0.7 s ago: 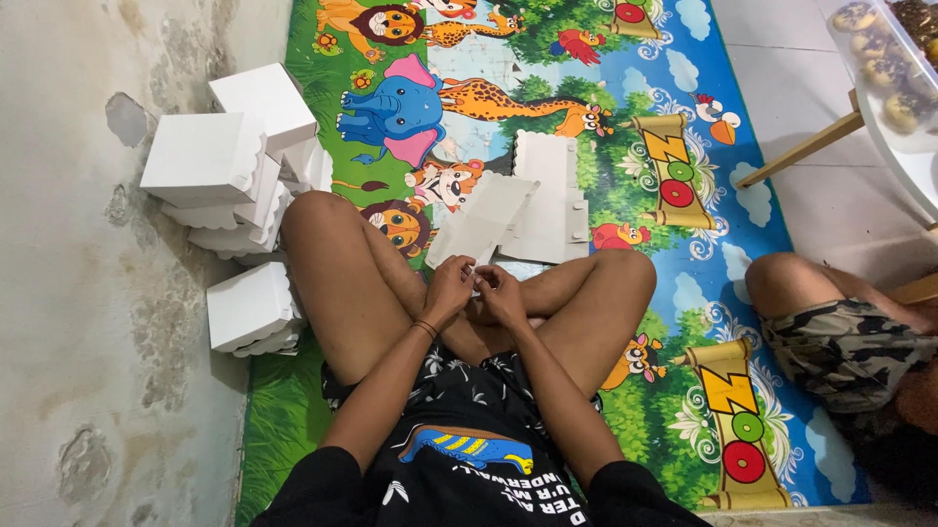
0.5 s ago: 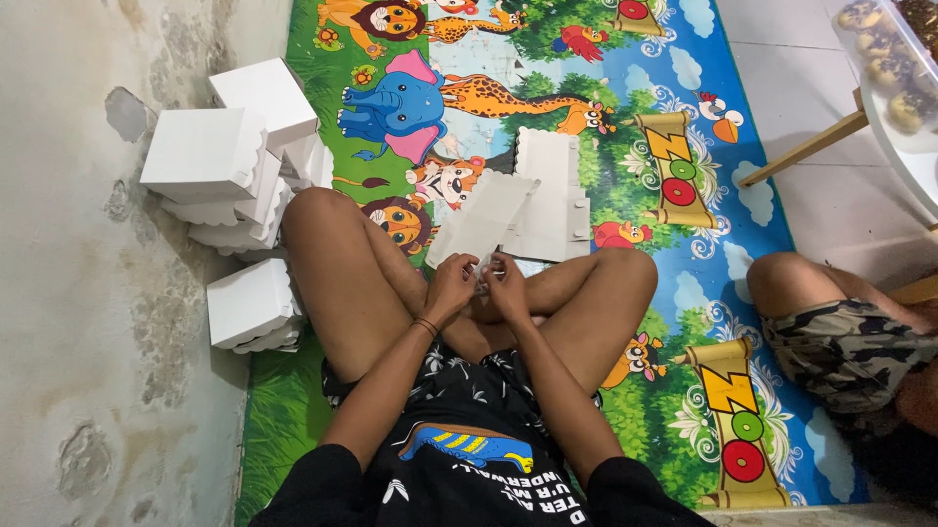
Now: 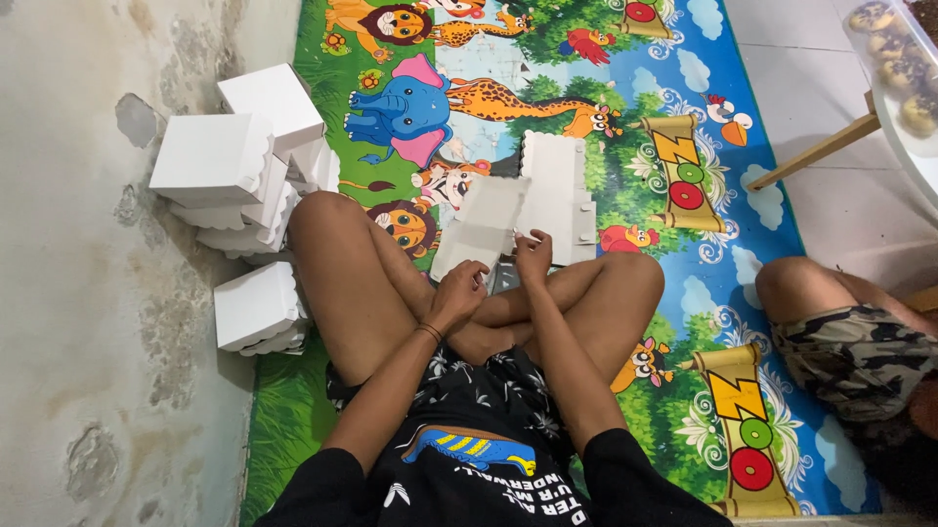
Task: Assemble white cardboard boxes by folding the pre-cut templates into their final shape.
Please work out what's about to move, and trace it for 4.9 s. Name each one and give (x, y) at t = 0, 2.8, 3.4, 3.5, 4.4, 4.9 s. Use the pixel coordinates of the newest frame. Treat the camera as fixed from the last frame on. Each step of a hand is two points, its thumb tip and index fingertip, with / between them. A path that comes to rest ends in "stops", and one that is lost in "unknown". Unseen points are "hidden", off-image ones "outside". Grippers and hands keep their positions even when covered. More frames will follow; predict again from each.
white cardboard box template with scalloped lid: (481, 231) (474, 249) (476, 240) (476, 237) (466, 243) (468, 243)
right hand: (517, 233)/(533, 232) (501, 264)/(506, 258) (489, 269)/(491, 269) (488, 269)/(490, 268) (496, 261)/(497, 265) (493, 260)/(494, 265)

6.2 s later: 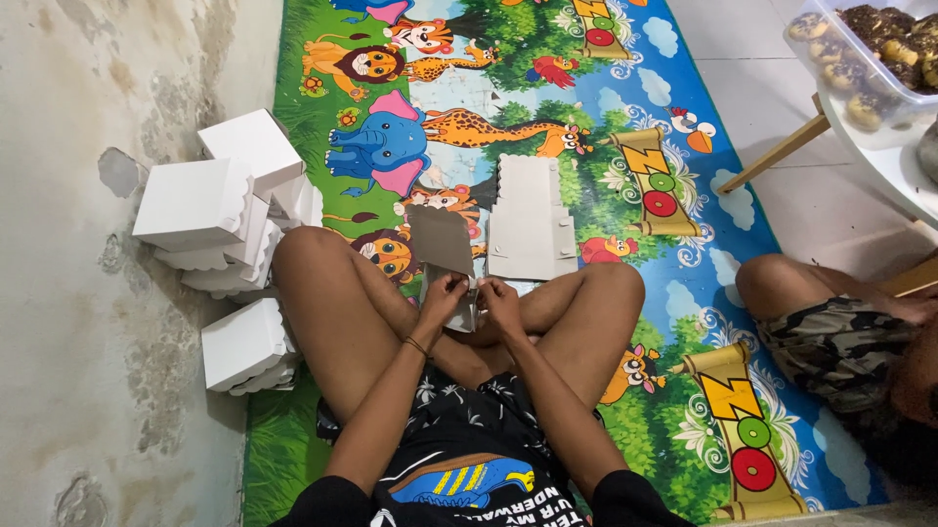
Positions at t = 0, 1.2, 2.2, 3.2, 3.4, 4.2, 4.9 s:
white cardboard box template with scalloped lid: (446, 266) (440, 268) (436, 275) (437, 278) (436, 275) (489, 265) (479, 234)
left hand: (469, 281)/(469, 280) (472, 283)/(472, 280) (468, 284)/(468, 281) (471, 286)/(463, 278) (473, 287)/(470, 277) (421, 258)/(424, 252) (455, 241)/(428, 209)
right hand: (481, 279)/(477, 287) (478, 279)/(477, 279) (470, 285)/(471, 273) (475, 286)/(475, 280) (478, 287)/(480, 280) (501, 274)/(506, 282) (508, 247)/(495, 252)

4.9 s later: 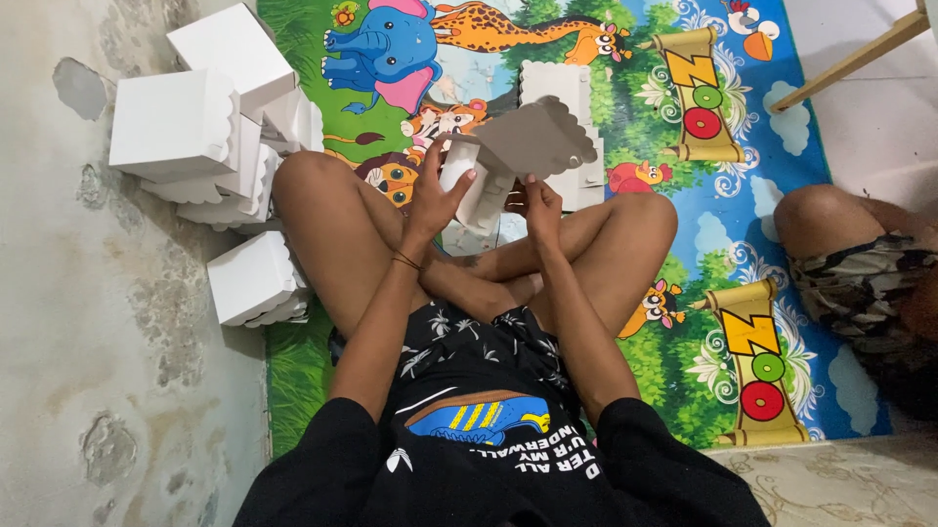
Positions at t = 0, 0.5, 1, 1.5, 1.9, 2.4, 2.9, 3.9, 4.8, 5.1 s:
white cardboard box template with scalloped lid: (498, 161) (485, 161) (482, 176) (522, 182) (523, 172) (523, 180) (518, 180) (510, 175) (498, 184) (495, 184)
left hand: (472, 170)/(441, 131) (454, 171)/(426, 146) (460, 184)/(430, 157) (466, 197)/(464, 171) (455, 196)/(471, 177) (472, 205)/(477, 192) (461, 200)/(466, 193) (452, 187)/(452, 187) (463, 192)/(459, 197) (459, 191)/(457, 195)
right hand: (530, 176)/(516, 181) (528, 173)/(513, 170) (484, 191)/(486, 172) (458, 169)/(466, 167) (476, 165)/(481, 173) (484, 186)/(482, 178) (491, 197)/(488, 182) (484, 194)/(489, 183) (469, 198)/(465, 189) (464, 198)/(460, 189)

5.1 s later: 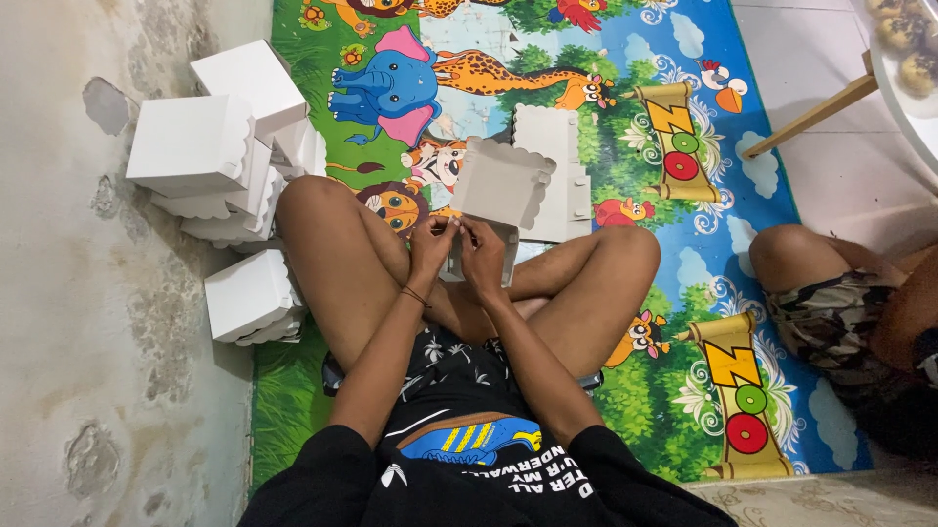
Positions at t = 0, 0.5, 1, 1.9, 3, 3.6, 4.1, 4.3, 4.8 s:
white cardboard box template with scalloped lid: (491, 214) (489, 212) (488, 210) (488, 209) (503, 210) (506, 219) (506, 220) (504, 225) (482, 241)
left hand: (456, 220)/(455, 224) (457, 219)/(456, 230) (461, 223)/(456, 228) (461, 224)/(457, 229) (465, 232)/(463, 231) (462, 237)/(460, 239) (459, 236)/(455, 240) (460, 233)/(457, 228) (462, 232)/(459, 243)
right hand: (462, 225)/(458, 217) (463, 227)/(459, 219) (473, 227)/(465, 217) (466, 230)/(469, 219) (472, 223)/(482, 219) (475, 224)/(486, 227) (468, 224)/(471, 222) (468, 221)/(470, 219) (469, 225)/(460, 224)

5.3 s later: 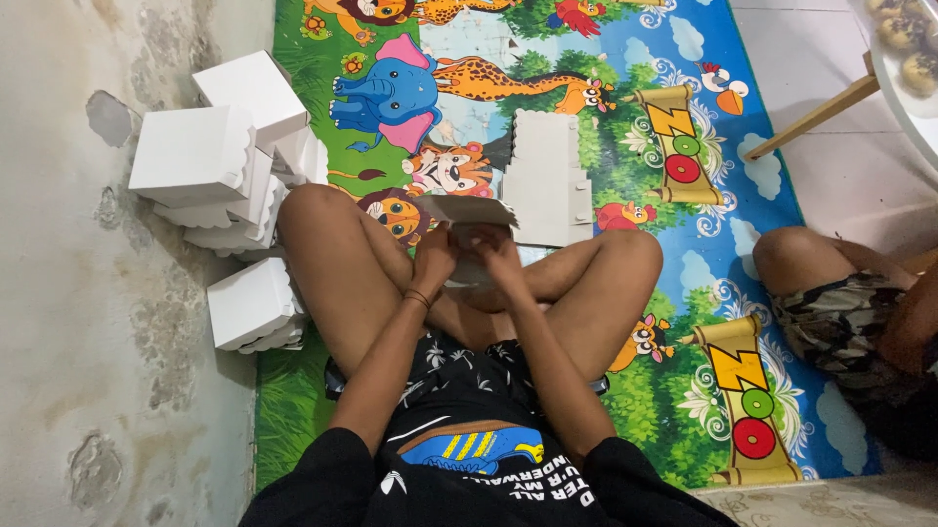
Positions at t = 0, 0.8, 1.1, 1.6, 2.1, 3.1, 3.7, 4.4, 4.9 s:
white cardboard box template with scalloped lid: (472, 234) (496, 171) (493, 158) (488, 150) (459, 154) stops
left hand: (453, 236)/(450, 226) (461, 181)/(461, 187) (458, 165)/(458, 166) (475, 136)/(468, 119) (497, 138)/(495, 134) (489, 156)/(486, 156) (489, 151)/(491, 148) stops
right hand: (473, 238)/(476, 225) (541, 140)/(540, 142) (543, 129)/(540, 132) (527, 145)/(525, 139) (497, 158)/(495, 149) stops

